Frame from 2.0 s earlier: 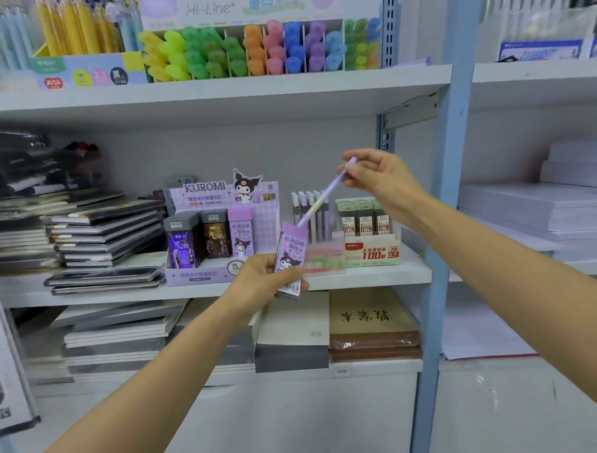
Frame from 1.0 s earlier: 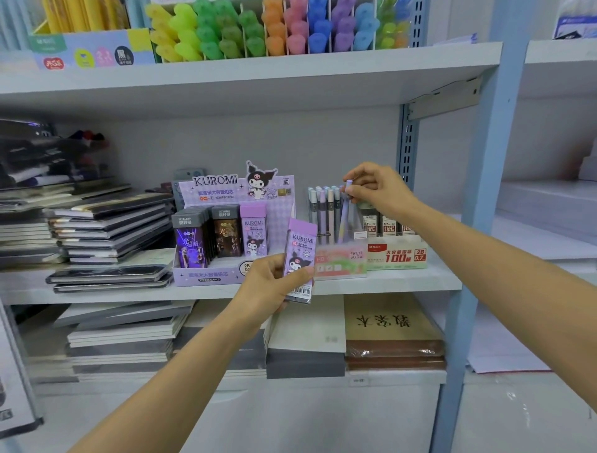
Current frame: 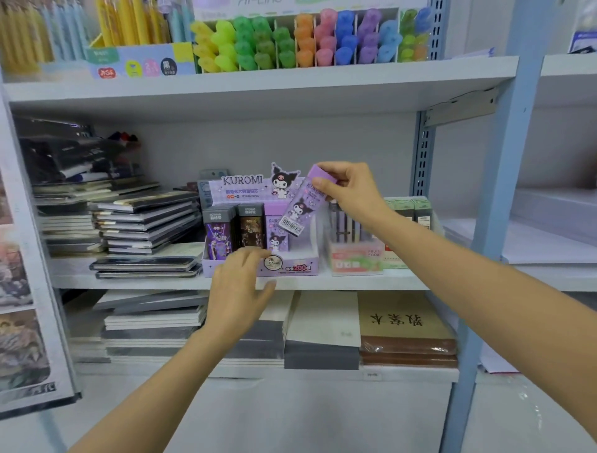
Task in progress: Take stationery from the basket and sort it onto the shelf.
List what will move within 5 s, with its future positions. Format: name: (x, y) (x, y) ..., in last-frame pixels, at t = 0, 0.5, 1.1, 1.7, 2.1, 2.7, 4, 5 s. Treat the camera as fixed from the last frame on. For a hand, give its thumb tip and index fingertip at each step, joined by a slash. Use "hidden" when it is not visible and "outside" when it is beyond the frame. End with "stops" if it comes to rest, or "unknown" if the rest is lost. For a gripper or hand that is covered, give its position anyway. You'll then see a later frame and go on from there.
purple Kuromi lead case: (306, 200) (287, 225) (277, 231) (274, 226) stops
left hand: (274, 277)/(271, 251) (264, 298)/(264, 249) (267, 299)/(265, 251) (283, 423)/(292, 404) outside outside outside outside
right hand: (317, 183)/(315, 169) (281, 209)/(281, 194) (271, 219)/(268, 203) (304, 397)/(304, 407) outside outside outside outside

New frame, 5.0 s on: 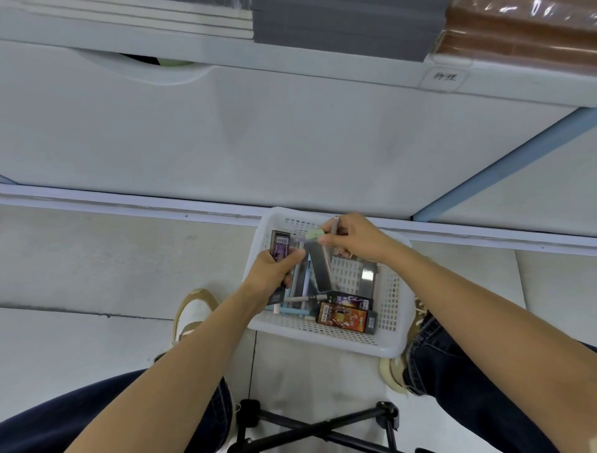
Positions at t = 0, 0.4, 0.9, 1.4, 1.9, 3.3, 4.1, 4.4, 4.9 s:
dark holographic lead case: (279, 259) (266, 233) (224, 204) hidden hidden hidden hidden hidden hidden
green-capped grey lead case: (319, 261) (288, 226) (261, 147) (359, 62) hidden hidden hidden hidden hidden
grey pen with white end: (334, 227) (326, 206) (337, 191) outside hidden hidden hidden hidden hidden
left hand: (303, 252)/(300, 264) (295, 221)/(295, 223) (271, 137)/(274, 139) (399, 19)/(386, 9) unknown
right hand: (318, 238)/(317, 239) (334, 171)/(317, 193) (340, 201)/(329, 183) outside unknown

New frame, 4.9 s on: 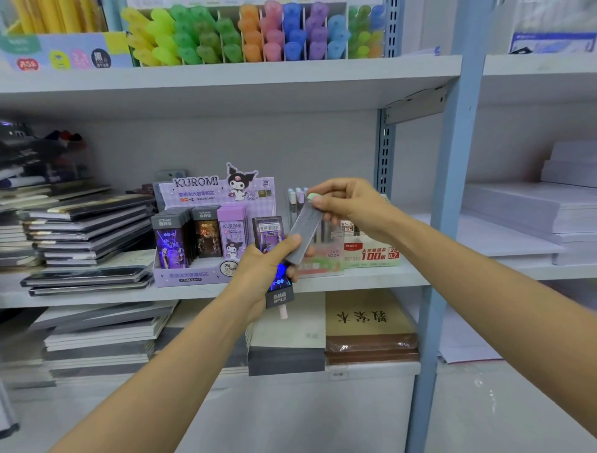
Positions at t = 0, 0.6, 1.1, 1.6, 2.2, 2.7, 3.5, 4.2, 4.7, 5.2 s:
dark holographic lead case: (273, 261) (306, 259) (314, 264) (311, 268) (324, 248) (310, 277) (203, 232) stops
green-capped grey lead case: (305, 229) (363, 191) (391, 203) (383, 216) stops
pink-blue pastel pen: (284, 311) (319, 312) (313, 317) (309, 321) (307, 314) (253, 268) (163, 270) (166, 270) (212, 253) (270, 259)
left hand: (301, 237)/(299, 247) (320, 247)/(333, 244) (325, 238)/(338, 250) (327, 253)/(336, 256) (332, 254)/(338, 259) (283, 248)/(279, 267) (171, 270)/(183, 262) (172, 272)/(184, 261) (210, 269)/(210, 257) (265, 244)/(263, 241)
right hand: (313, 204)/(307, 198) (382, 164)/(379, 168) (388, 183)/(390, 182) (379, 201)/(380, 201) (334, 214)/(329, 208) (295, 249)/(280, 228) (213, 213)/(212, 203) (207, 221)/(206, 207) (248, 227)/(244, 220) (283, 231)/(278, 226)

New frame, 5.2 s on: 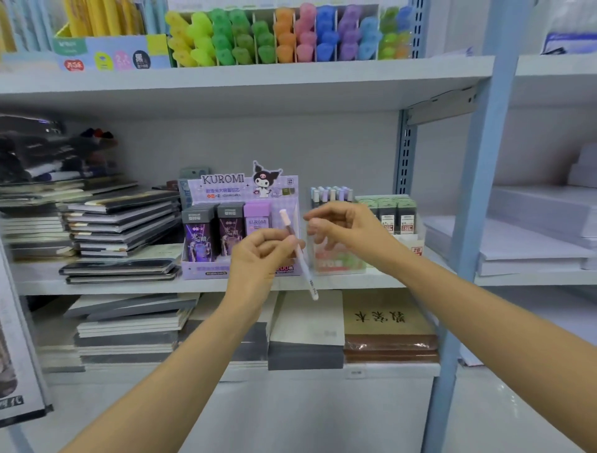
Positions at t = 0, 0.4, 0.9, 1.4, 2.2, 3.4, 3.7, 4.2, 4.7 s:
pink-blue pastel pen: (298, 254) (339, 205) (331, 209) (324, 209) (317, 213) stops
left hand: (293, 239)/(290, 237) (322, 244)/(318, 226) (315, 267)/(316, 221) (313, 267)/(316, 221) (303, 304)/(313, 275) outside outside outside outside
right hand: (311, 227)/(305, 222) (358, 174)/(352, 173) (340, 188)/(335, 187) (327, 187)/(325, 184) (324, 236)/(316, 235) outside outside outside outside

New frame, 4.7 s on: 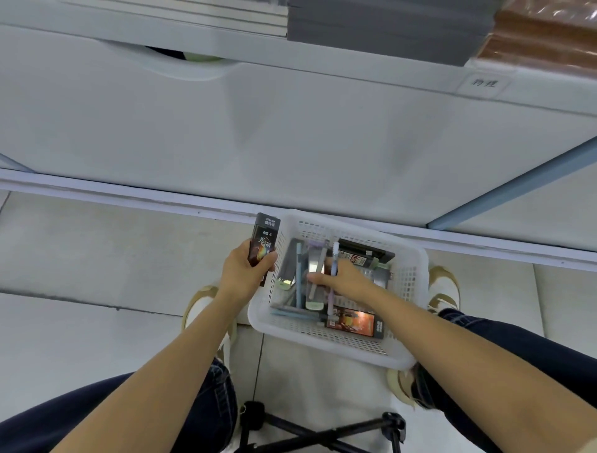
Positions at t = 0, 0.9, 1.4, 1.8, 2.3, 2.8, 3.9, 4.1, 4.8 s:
dark holographic lead case: (263, 246) (288, 229) (333, 145) outside hidden hidden hidden hidden hidden
green-capped grey lead case: (316, 278) (303, 233) (374, 168) hidden hidden hidden hidden hidden hidden
grey pen with white end: (323, 262) (357, 212) (472, 126) outside hidden hidden hidden hidden hidden
blue-purple pastel pen: (333, 280) (372, 225) (467, 150) outside hidden hidden hidden hidden hidden
light blue pen: (299, 275) (314, 307) (354, 429) (354, 429) (354, 429) hidden hidden hidden hidden
left hand: (275, 251)/(271, 250) (320, 259)/(321, 247) (375, 171)/(359, 159) unknown
right hand: (307, 273)/(314, 283) (347, 208)/(336, 211) (423, 122)/(414, 99) outside/(553, 27) unknown

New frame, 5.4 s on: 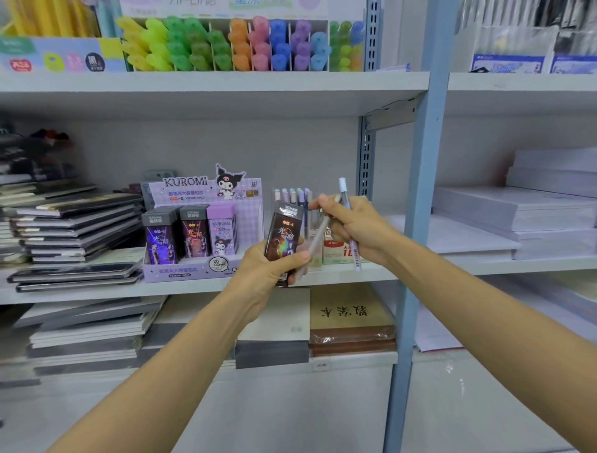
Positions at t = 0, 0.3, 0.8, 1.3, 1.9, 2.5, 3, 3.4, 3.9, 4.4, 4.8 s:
dark holographic lead case: (283, 241) (269, 240) (256, 227) (261, 225) (257, 224) (265, 229) (264, 233) (266, 237) (255, 227) (254, 223) (262, 224)
grey pen with white end: (315, 237) (304, 234) (328, 186) (300, 213) (291, 213) hidden hidden hidden hidden hidden hidden
blue-purple pastel pen: (350, 224) (362, 214) (377, 179) (332, 199) (312, 194) (319, 209) (302, 208) (305, 214) (305, 207) (299, 210) (298, 212)
left hand: (312, 254)/(306, 247) (295, 253)/(291, 244) (269, 229)/(272, 232) (270, 227)/(274, 225) (267, 226)/(274, 223) (292, 238)/(285, 233) (292, 246)/(284, 242) (290, 249)/(283, 248) (268, 232)/(269, 232) (266, 229)/(267, 227) (273, 230)/(276, 227)
right hand: (321, 197)/(311, 210) (329, 191)/(319, 193) (352, 157)/(344, 162) (306, 190)/(306, 199) (290, 192)/(296, 201) (312, 177)/(302, 192) (319, 175)/(312, 171) (322, 177)/(318, 175) (312, 179)/(316, 177) (303, 186)/(306, 182) (297, 190)/(299, 185)

